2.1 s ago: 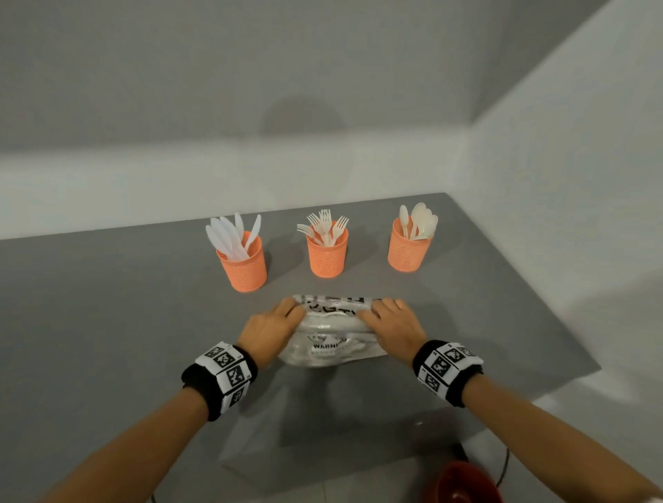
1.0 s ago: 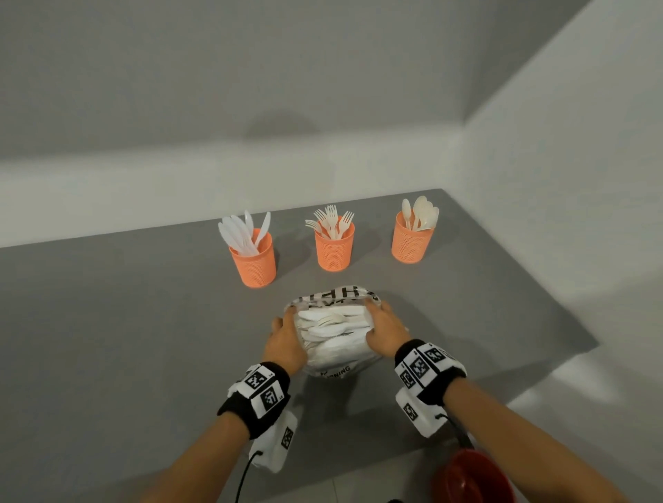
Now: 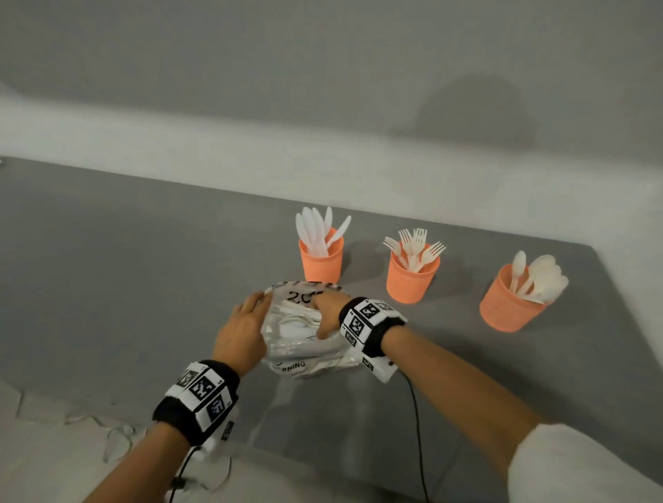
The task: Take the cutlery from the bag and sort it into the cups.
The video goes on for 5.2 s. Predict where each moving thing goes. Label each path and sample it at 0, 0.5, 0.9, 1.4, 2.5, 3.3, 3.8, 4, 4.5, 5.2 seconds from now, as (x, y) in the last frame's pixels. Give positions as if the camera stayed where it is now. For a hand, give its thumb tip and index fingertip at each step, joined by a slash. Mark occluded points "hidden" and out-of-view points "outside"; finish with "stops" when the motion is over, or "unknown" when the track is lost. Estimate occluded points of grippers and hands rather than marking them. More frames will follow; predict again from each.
clear plastic cutlery bag: (302, 332) (293, 336) (298, 337) (268, 327) stops
bunch of white plastic cutlery: hidden (288, 308) (319, 265) (424, 247) (435, 286) (449, 298) (456, 292) (453, 292) (453, 292) (465, 295)
left hand: (255, 330)/(269, 288) (241, 332)/(254, 290) (264, 305)/(264, 285) (358, 279)/(382, 296) (456, 262)/(453, 273) (469, 262)/(465, 269) (438, 245)/(443, 251) (431, 243)/(436, 247) (426, 250)/(429, 249) (415, 220)/(425, 230)
right hand: (317, 335)/(317, 315) (295, 334)/(298, 314) (313, 293)/(312, 292) (399, 240)/(404, 240) (415, 297)/(410, 307) (425, 306)/(412, 306) (451, 274)/(440, 289) (447, 274)/(434, 289) (454, 272)/(432, 284) (450, 284)/(441, 286)

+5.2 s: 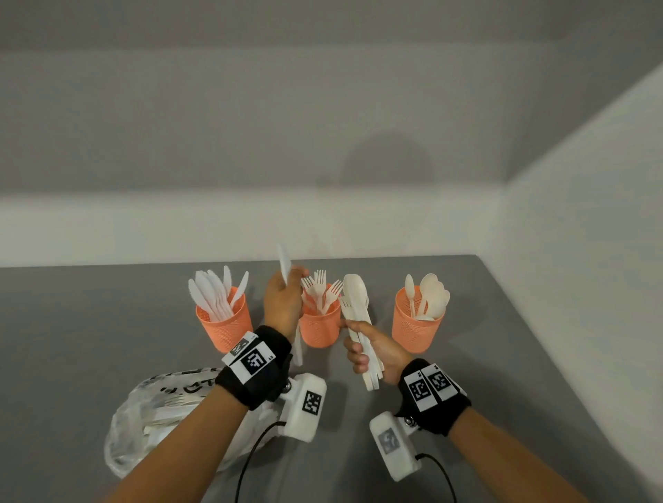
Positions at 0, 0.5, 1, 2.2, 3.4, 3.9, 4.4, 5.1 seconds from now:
bunch of white plastic cutlery: (360, 330) (357, 329) (355, 323) (346, 315) (365, 316) (366, 317) (372, 310) (446, 259)
few white plastic knives: (288, 290) (316, 287) (310, 309) (216, 294) hidden hidden hidden hidden
few white plastic forks: hidden hidden hidden hidden (308, 305) (336, 306) (339, 319) (282, 261)
left hand: (298, 267)/(308, 275) (338, 286)/(329, 285) (328, 291)/(329, 300) (211, 258)/(215, 269) (310, 281)/(310, 285) (355, 303)/(356, 305) (358, 297)/(359, 308) (290, 246)/(301, 269)
right hand: (346, 322)/(337, 326) (341, 320)/(330, 330) (339, 312)/(335, 330) (335, 306)/(319, 326) (349, 314)/(336, 322) (355, 311)/(356, 335) (371, 301)/(353, 326) (430, 260)/(432, 283)

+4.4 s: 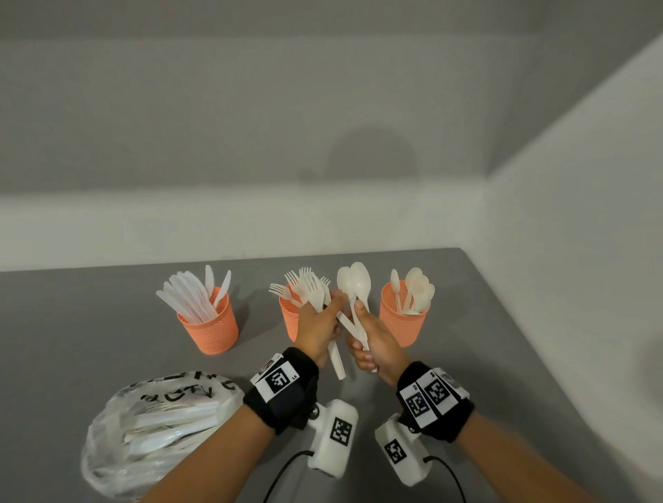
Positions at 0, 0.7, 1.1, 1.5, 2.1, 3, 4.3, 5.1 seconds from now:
clear plastic cutlery bag: (161, 430) (161, 430) (161, 430) (161, 430) (161, 430) (170, 438) (177, 444) (152, 433)
bunch of white plastic cutlery: (357, 306) (431, 253) (425, 258) (418, 282) hidden hidden hidden hidden
few white plastic forks: (324, 316) (265, 259) (275, 252) (293, 283) hidden hidden hidden hidden
bunch of white plastic cutlery: hidden hidden hidden hidden hidden (169, 414) (156, 394) (292, 311)
left hand: (343, 293)/(344, 305) (273, 243)/(285, 267) (287, 237)/(293, 261) (307, 279)/(289, 266) (305, 262)/(282, 242) (128, 422)/(139, 412) (109, 411)/(121, 410) (261, 332)/(298, 343)
right hand: (356, 297)/(339, 323) (415, 254)/(417, 277) (409, 248)/(412, 273) (406, 275)/(410, 273) (366, 267)/(368, 253) (171, 428)/(187, 411) (153, 415)/(150, 389) (266, 303)/(270, 298)

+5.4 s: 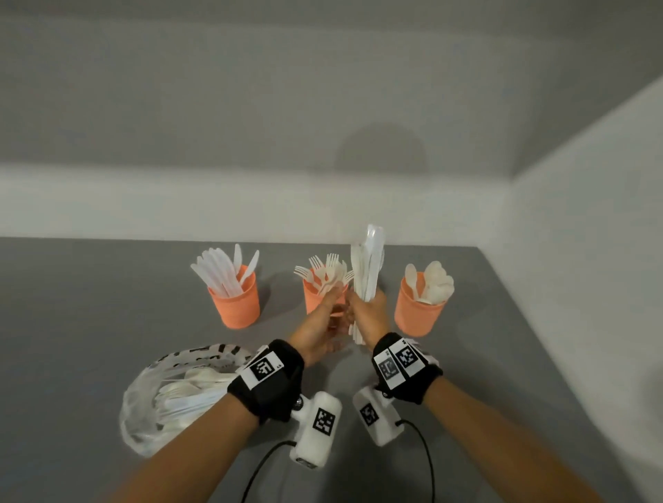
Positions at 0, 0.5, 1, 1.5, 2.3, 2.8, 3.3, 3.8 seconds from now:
bunch of white plastic cutlery: (366, 280) (347, 301) (356, 301) (355, 299) (352, 301) (361, 309) (363, 308) (368, 304)
few white plastic knives: hidden hidden hidden hidden (319, 273) (319, 290) (325, 297) (322, 298)
left hand: (343, 282)/(360, 308) (366, 284)/(369, 290) (370, 273)/(366, 285) (334, 268)/(336, 282) (347, 267)/(342, 272) (337, 269)/(339, 281) (344, 277)/(345, 275) (318, 266)/(332, 278)
right hand: (345, 291)/(343, 285) (338, 321)/(333, 312) (335, 305)/(341, 318) (337, 295)/(339, 309) (338, 313)/(336, 310) (339, 303)/(337, 310) (349, 294)/(342, 306) (357, 292)/(349, 300)

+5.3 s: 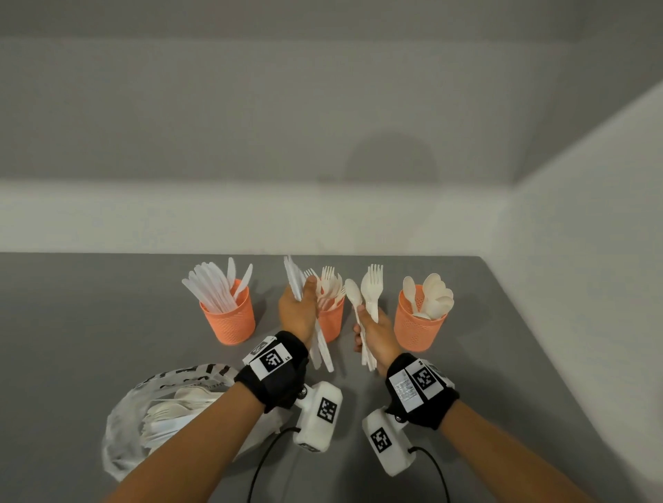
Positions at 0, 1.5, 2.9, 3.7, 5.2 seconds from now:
bunch of white plastic cutlery: (368, 314) (365, 306) (359, 315) (371, 320) (436, 260)
few white plastic forks: hidden hidden (300, 237) (329, 292) (293, 236)
left hand: (310, 277)/(316, 295) (255, 251)/(255, 246) (288, 216)/(294, 208) (357, 284)/(354, 292) (300, 233)/(307, 225)
right hand: (359, 305)/(351, 310) (348, 299)/(340, 303) (346, 319)/(337, 318) (364, 296)/(338, 310) (427, 248)/(432, 237)

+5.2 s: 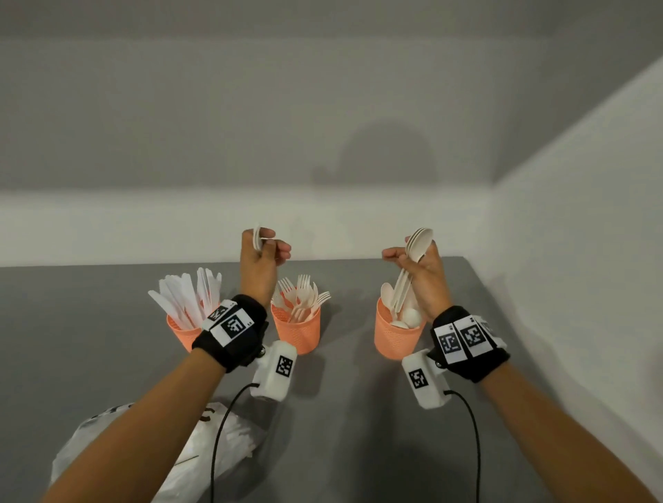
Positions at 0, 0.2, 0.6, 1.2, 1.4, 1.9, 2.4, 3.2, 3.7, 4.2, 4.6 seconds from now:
clear plastic cutlery bag: (171, 456) (171, 456) (171, 456) (171, 456) (171, 456) (171, 456) (171, 456) (91, 486) (76, 487) (62, 495) (57, 502)
bunch of white plastic cutlery: (410, 268) (413, 272) (408, 292) hidden hidden hidden hidden hidden hidden hidden hidden
few white plastic forks: (259, 247) (261, 251) (288, 290) hidden hidden hidden hidden hidden hidden hidden hidden
left hand: (268, 243)/(273, 236) (267, 249)/(275, 242) (281, 287)/(291, 278) (284, 282)/(302, 273) (306, 287)/(308, 281) (319, 285)/(302, 272) (263, 269)/(249, 253) (109, 447)/(124, 420) (75, 444)/(118, 410) (68, 441)/(110, 409) (64, 447)/(107, 414)
right hand: (401, 255)/(405, 244) (406, 265)/(409, 252) (405, 294)/(410, 262) (394, 288)/(396, 263) (376, 288)/(382, 260) (374, 298)/(390, 283) (302, 287)/(302, 271) (152, 442)/(171, 419) (143, 460)/(171, 423) (143, 459)/(162, 432) (149, 457)/(162, 425)

